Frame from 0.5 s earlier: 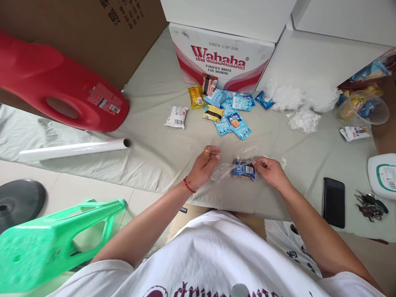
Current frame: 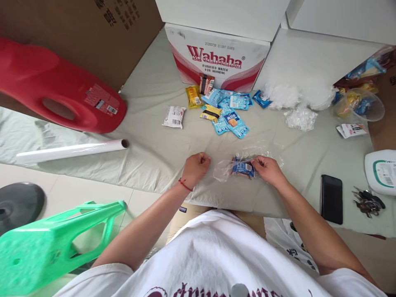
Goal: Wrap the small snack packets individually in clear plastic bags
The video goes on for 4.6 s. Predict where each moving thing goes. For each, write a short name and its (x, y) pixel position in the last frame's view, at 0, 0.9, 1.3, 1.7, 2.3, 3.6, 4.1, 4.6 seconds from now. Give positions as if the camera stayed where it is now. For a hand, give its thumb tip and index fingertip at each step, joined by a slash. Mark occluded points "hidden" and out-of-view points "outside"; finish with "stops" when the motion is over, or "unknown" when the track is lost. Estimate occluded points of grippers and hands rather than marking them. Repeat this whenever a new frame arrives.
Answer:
dark blue snack packet: (243, 167) (243, 167) (241, 166) (240, 169) (239, 174) (231, 177) (233, 175) (235, 175)
clear plastic wrap sheet: (244, 164) (239, 161) (244, 157) (245, 158) (241, 160) (237, 175) (236, 177) (242, 176)
left hand: (210, 159)/(208, 165) (198, 162)/(199, 163) (238, 181)/(246, 177) (236, 159)/(235, 160) (236, 165)/(236, 169) (233, 166)/(226, 157) (215, 171)/(212, 169) (232, 174)/(228, 172)
right hand: (249, 159)/(257, 169) (249, 161)/(256, 169) (249, 162)/(256, 169) (247, 162)/(254, 170) (254, 164)/(261, 169) (241, 185)/(229, 180) (241, 187)/(227, 184) (240, 186)/(228, 186)

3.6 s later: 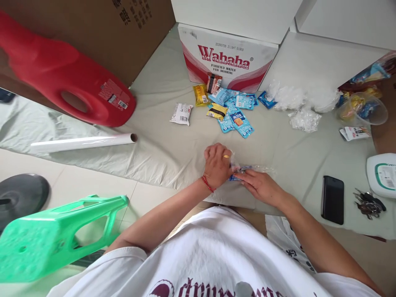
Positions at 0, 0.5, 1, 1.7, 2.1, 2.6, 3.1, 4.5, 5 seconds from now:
dark blue snack packet: (236, 173) (238, 172) (241, 172) (248, 175) (246, 174) (246, 176) (258, 178) (353, 151) hidden
clear plastic wrap sheet: (243, 171) (242, 173) (248, 171) (255, 176) (255, 180) (254, 181) (258, 182) (359, 152) hidden
left hand: (237, 163)/(231, 154) (221, 166)/(217, 166) (237, 170)/(234, 168) (246, 172)/(244, 165) (244, 174)/(237, 162) (246, 179)/(240, 160) (252, 180)/(261, 172) (211, 157)/(211, 154) (213, 159)/(215, 158)
right hand: (245, 181)/(234, 177) (245, 184)/(231, 181) (243, 183)/(232, 183) (262, 172)/(264, 166) (274, 193)/(266, 194) (262, 182)/(264, 176) (257, 183)/(252, 183) (364, 143)/(361, 141) unknown

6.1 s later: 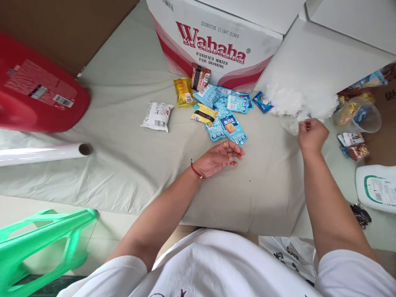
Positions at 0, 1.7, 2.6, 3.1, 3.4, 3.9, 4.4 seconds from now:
clear plastic wrap sheet: (295, 125) (241, 159) (257, 151) (239, 152) (244, 151) (236, 155) (236, 152)
left hand: (235, 160)/(237, 152) (240, 147)/(240, 150) (225, 135)/(222, 136) (225, 134)/(223, 135) (224, 135)/(222, 139) (240, 155)/(232, 152) (241, 162)/(234, 158)

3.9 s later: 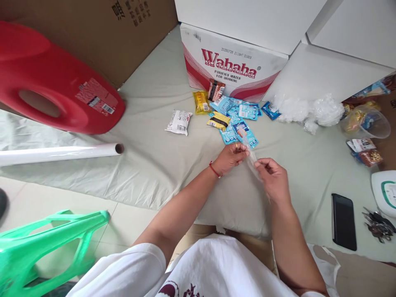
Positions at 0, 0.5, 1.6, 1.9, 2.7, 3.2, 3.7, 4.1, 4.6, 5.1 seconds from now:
clear plastic wrap sheet: (250, 154) (249, 152) (259, 172) (255, 170) (257, 178) (264, 175) (262, 180) (255, 185) (255, 186) (249, 186)
left hand: (254, 154)/(245, 153) (256, 159)/(247, 158) (251, 149)/(245, 150) (254, 154)/(243, 144) (232, 172)/(226, 152) (226, 166)/(224, 169) (227, 164)/(223, 171) (221, 158)/(217, 159) (237, 179)/(239, 177) (231, 156)/(232, 164)
right hand: (255, 162)/(256, 164) (255, 163)/(256, 162) (292, 163)/(292, 162) (255, 163)/(258, 165) (288, 186)/(288, 185) (290, 181)/(291, 182) (247, 205)/(241, 205) (230, 222)/(227, 226) (226, 222)/(221, 221) (216, 228)/(209, 227)

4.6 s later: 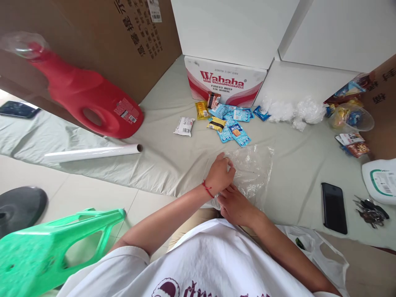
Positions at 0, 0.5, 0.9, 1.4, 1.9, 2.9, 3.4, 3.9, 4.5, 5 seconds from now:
clear plastic wrap sheet: (246, 174) (242, 176) (242, 173) (240, 172) (243, 174) (246, 174) (243, 177) (244, 179) (235, 180) (235, 180)
left hand: (231, 168)/(232, 167) (226, 151)/(228, 158) (231, 165)/(231, 154) (232, 169)/(229, 155) (232, 169)/(228, 155) (226, 171)/(226, 157) (222, 165)/(223, 167) (229, 169)/(227, 157) (224, 168)/(222, 154) (224, 168)/(222, 154)
right hand: (223, 205)/(219, 205) (214, 210)/(209, 210) (236, 199)/(232, 199) (261, 179)/(264, 182) (266, 195)/(272, 197) (216, 201)/(226, 194) (217, 203)/(212, 203) (205, 228)/(198, 226) (268, 168)/(268, 163) (215, 128)/(217, 120)

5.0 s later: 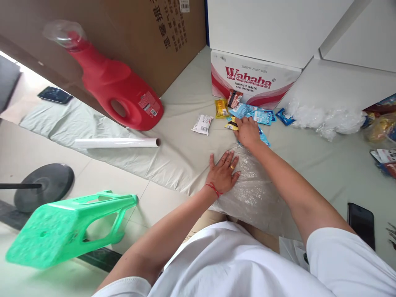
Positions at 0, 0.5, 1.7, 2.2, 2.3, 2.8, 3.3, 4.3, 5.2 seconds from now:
yellow packet with black stripe: (233, 124) (254, 182) (240, 184) stops
brown snack packet: (235, 99) (235, 99) (235, 99) (235, 99) (235, 99) (239, 97) (258, 185) (250, 186) (248, 187)
light blue snack packet: (238, 111) (238, 111) (236, 112) (239, 119) stops
left hand: (240, 172)/(239, 157) (237, 169)/(239, 157) (238, 169)/(239, 157) (238, 170)/(239, 157) (238, 170)/(239, 157) (238, 170)/(238, 157) (237, 170)/(239, 158) (237, 169)/(239, 158) (226, 165)/(230, 158)
right hand: (234, 129)/(236, 120) (258, 190)/(259, 176) (240, 115)/(238, 107) (257, 115)/(254, 112) (247, 107)/(245, 105) (236, 99)/(237, 98) (260, 182)/(253, 179) (250, 192)/(247, 175) (254, 219)/(248, 217)

